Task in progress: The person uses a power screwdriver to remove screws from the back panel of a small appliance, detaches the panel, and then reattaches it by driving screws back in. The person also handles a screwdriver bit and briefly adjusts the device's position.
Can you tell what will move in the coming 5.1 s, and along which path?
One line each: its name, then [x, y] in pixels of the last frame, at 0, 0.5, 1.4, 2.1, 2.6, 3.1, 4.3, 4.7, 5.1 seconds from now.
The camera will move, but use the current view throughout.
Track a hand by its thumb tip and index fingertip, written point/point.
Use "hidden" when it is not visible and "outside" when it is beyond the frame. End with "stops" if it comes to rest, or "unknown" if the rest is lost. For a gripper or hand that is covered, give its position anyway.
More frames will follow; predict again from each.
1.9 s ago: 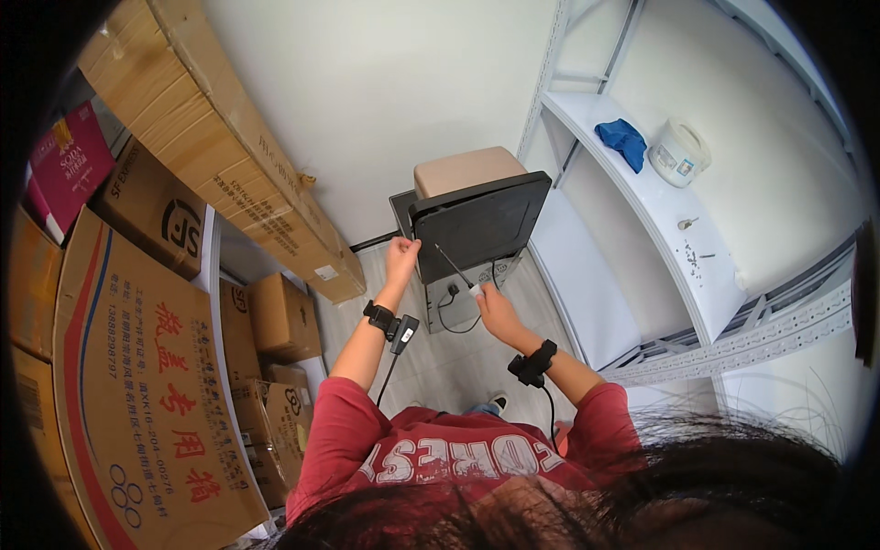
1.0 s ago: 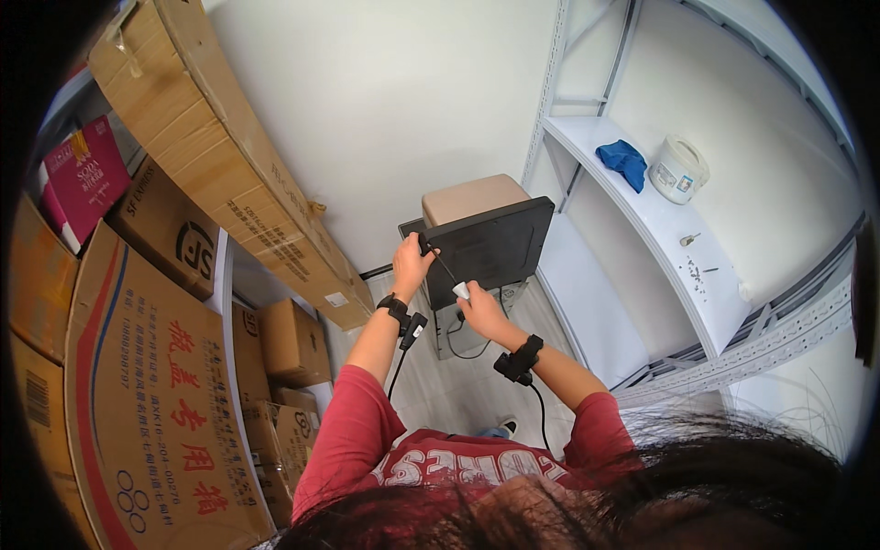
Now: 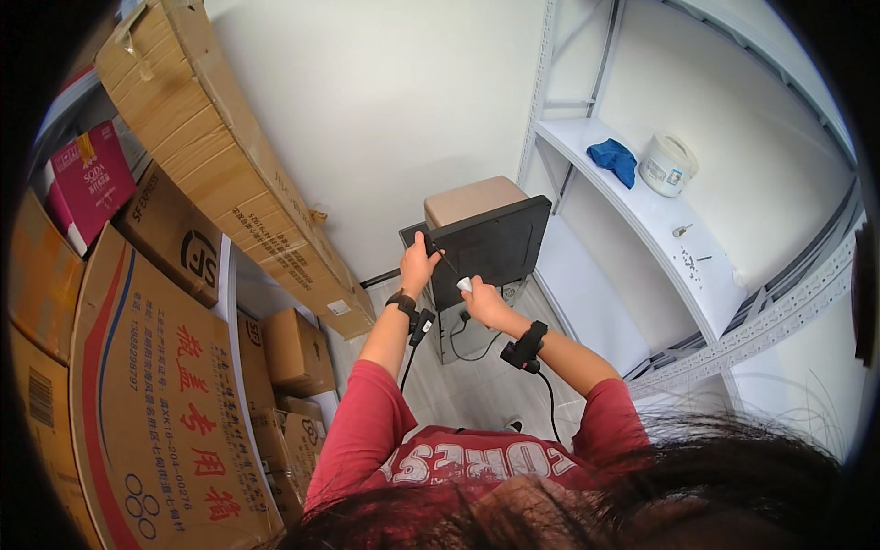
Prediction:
gray and white screwdriver: [463, 282] [464, 283] [464, 261] [466, 272] [465, 266] [466, 261] [470, 274] [477, 273] [470, 277]
right hand: [462, 293]/[472, 289] [465, 305]/[473, 279] [477, 278]/[487, 264] [480, 303]/[486, 279] [474, 298]/[489, 273] [475, 285]/[493, 278] [473, 295]/[494, 297] [486, 294]/[503, 292] [477, 306]/[495, 290]

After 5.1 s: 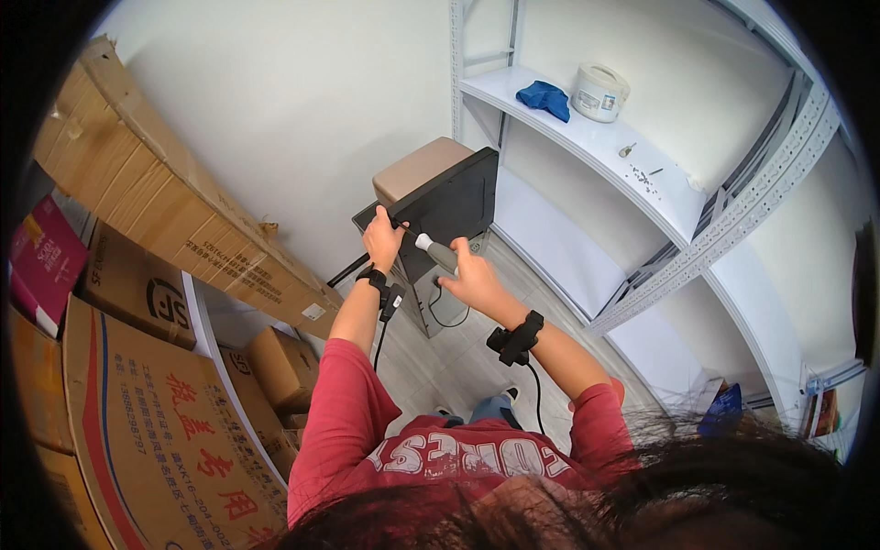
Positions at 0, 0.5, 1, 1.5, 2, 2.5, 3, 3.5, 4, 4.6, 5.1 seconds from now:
gray and white screwdriver: [425, 242] [431, 238] [424, 239] [430, 237] [442, 239] [455, 249] [467, 251] [520, 246] [527, 246] [536, 246] [528, 247]
left hand: [407, 223]/[386, 217] [406, 223]/[385, 218] [406, 222]/[383, 218] [405, 221]/[382, 216] [405, 223]/[383, 214] [383, 232]/[368, 223] [409, 258]/[414, 259] [447, 263]/[452, 261] [452, 256]/[456, 254] [457, 253]/[463, 252] [458, 244]/[465, 245]
right hand: [439, 268]/[452, 248] [439, 259]/[457, 239] [440, 261]/[453, 253] [444, 254]/[461, 247] [460, 251]/[472, 257] [471, 263]/[485, 263] [490, 258]/[499, 253] [541, 246]/[543, 240] unknown

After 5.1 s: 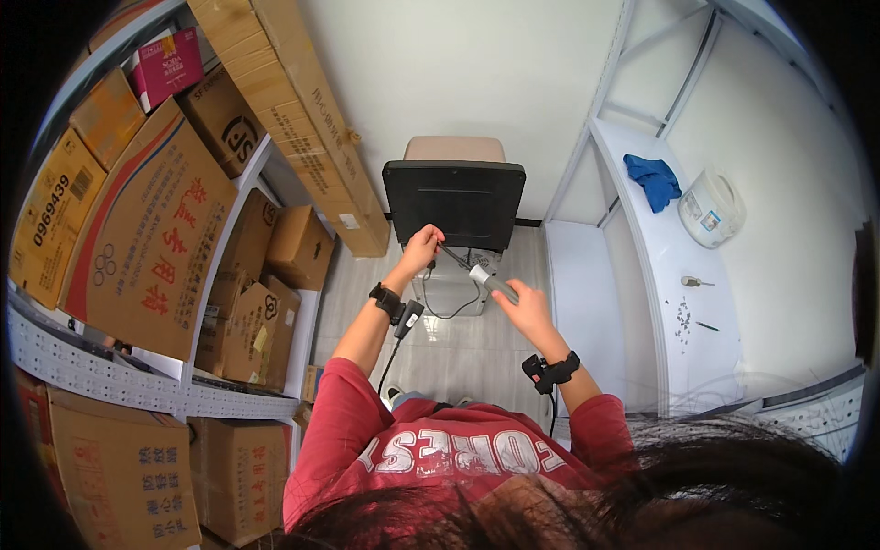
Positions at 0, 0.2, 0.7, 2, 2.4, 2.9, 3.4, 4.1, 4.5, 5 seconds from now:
gray and white screwdriver: [478, 274] [487, 265] [486, 245] [468, 212] [466, 210] [463, 197] [465, 186] [464, 187] [469, 196] [473, 196]
left hand: [439, 234]/[444, 239] [451, 218]/[457, 221] [445, 186]/[455, 198] [457, 175]/[459, 158] [456, 175]/[456, 160] [462, 173]/[460, 159] stops
right hand: [494, 293]/[506, 288] [502, 285]/[511, 282] [494, 266]/[506, 266] [462, 241]/[481, 230] [461, 237]/[478, 226] [459, 225]/[474, 214] [460, 204]/[479, 201] [461, 211]/[479, 203] [470, 220]/[492, 219] [476, 211]/[495, 224]

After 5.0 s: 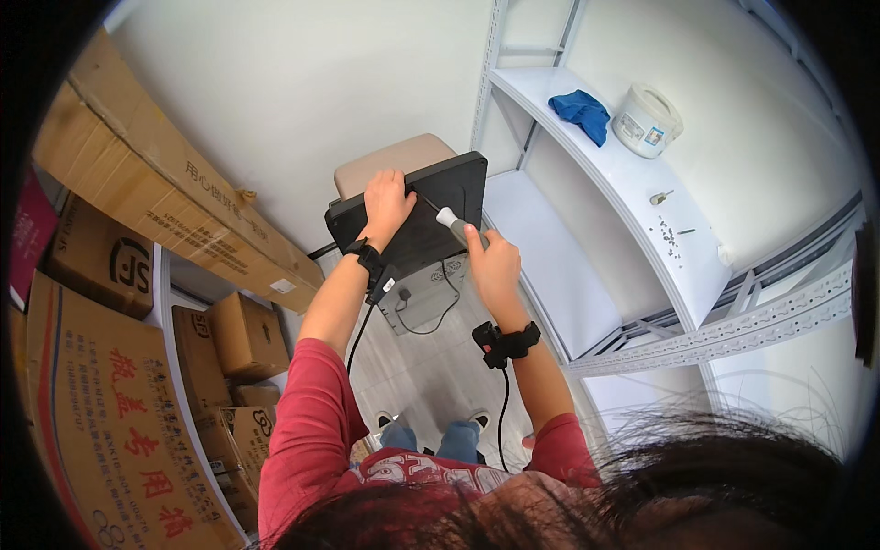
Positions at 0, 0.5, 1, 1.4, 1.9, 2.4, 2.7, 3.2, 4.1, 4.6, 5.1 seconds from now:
gray and white screwdriver: [447, 217] [444, 212] [443, 214] [447, 218] [442, 221] [445, 223] [448, 221] [447, 222] [454, 229] [487, 243] [480, 338]
left hand: [410, 193]/[399, 183] [411, 195]/[402, 185] [411, 196]/[401, 186] [412, 196]/[402, 185] [412, 196]/[402, 186] [412, 198]/[403, 188] [411, 198]/[403, 188] [412, 197]/[401, 187] [410, 198]/[401, 187] [402, 202]/[404, 190] [420, 322]/[425, 320]
right hand: [461, 234]/[483, 237] [454, 238]/[480, 227] [453, 239]/[479, 224] [461, 248]/[474, 223] [448, 251]/[473, 237] [455, 249]/[474, 237] [466, 254]/[480, 234] [460, 244]/[478, 232] [480, 239]/[488, 247] [519, 255]/[526, 258] [510, 334]/[515, 330]

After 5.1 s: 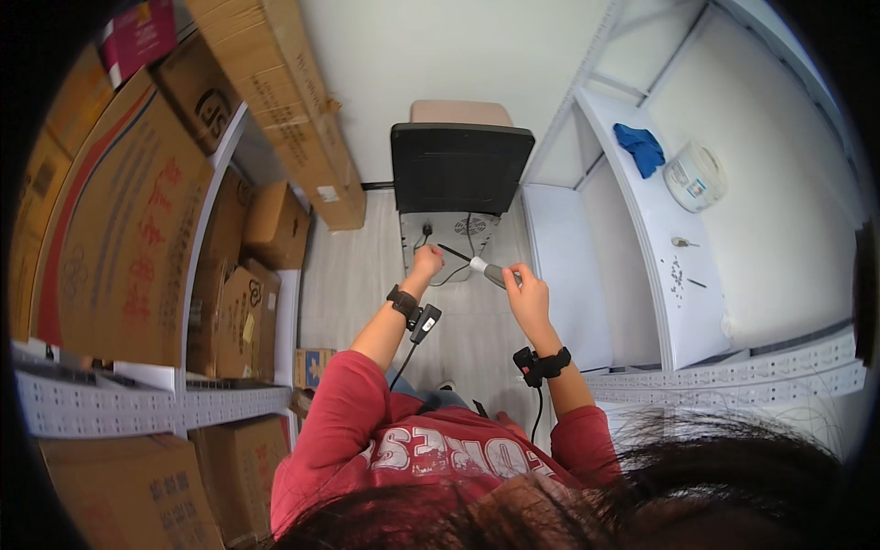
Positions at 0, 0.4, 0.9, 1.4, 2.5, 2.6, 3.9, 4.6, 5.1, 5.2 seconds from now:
gray and white screwdriver: [478, 264] [453, 308] [416, 403] [441, 438] [477, 443] [478, 442] [501, 440] [551, 345] [549, 218] [553, 204]
left hand: [435, 254]/[440, 254] [415, 292]/[423, 293] [383, 365]/[387, 365] [404, 388]/[410, 387] [432, 383]/[439, 387] [434, 384]/[440, 387] [461, 378]/[461, 386] [537, 278]/[534, 278] [521, 158]/[523, 137] [519, 144]/[520, 122]
right hand: [505, 270]/[510, 272] [478, 313]/[484, 314] [442, 407]/[450, 404] [467, 444]/[474, 440] [502, 458]/[508, 450] [503, 458]/[509, 450] [517, 463]/[528, 449] [546, 372]/[560, 356] [548, 244]/[564, 232] [549, 234]/[567, 217]

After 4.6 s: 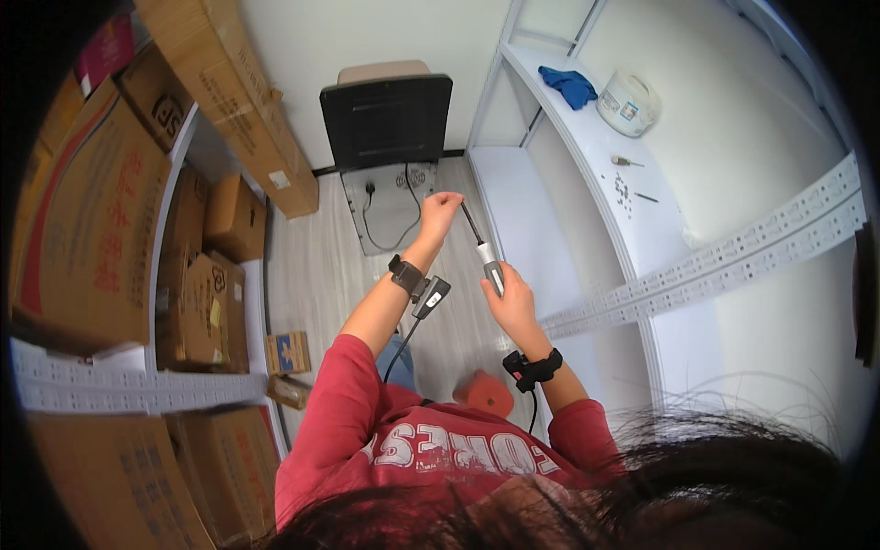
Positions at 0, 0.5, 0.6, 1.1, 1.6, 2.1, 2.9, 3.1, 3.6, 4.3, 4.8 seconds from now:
gray and white screwdriver: [484, 250] [464, 138] [466, 126] [460, 115] [454, 106] [454, 95] stops
left hand: [460, 193]/[460, 196] [433, 96]/[432, 79] [431, 87]/[429, 69] [425, 81]/[419, 77] [425, 83]/[418, 77] [432, 94]/[423, 80] stops
right hand: [485, 278]/[498, 262] [465, 160]/[480, 149] [466, 152]/[482, 136] [463, 141]/[473, 122] [457, 130]/[468, 113] [456, 117]/[469, 106] [456, 107]/[470, 111] [450, 109]/[466, 105] [459, 102]/[473, 98] stops

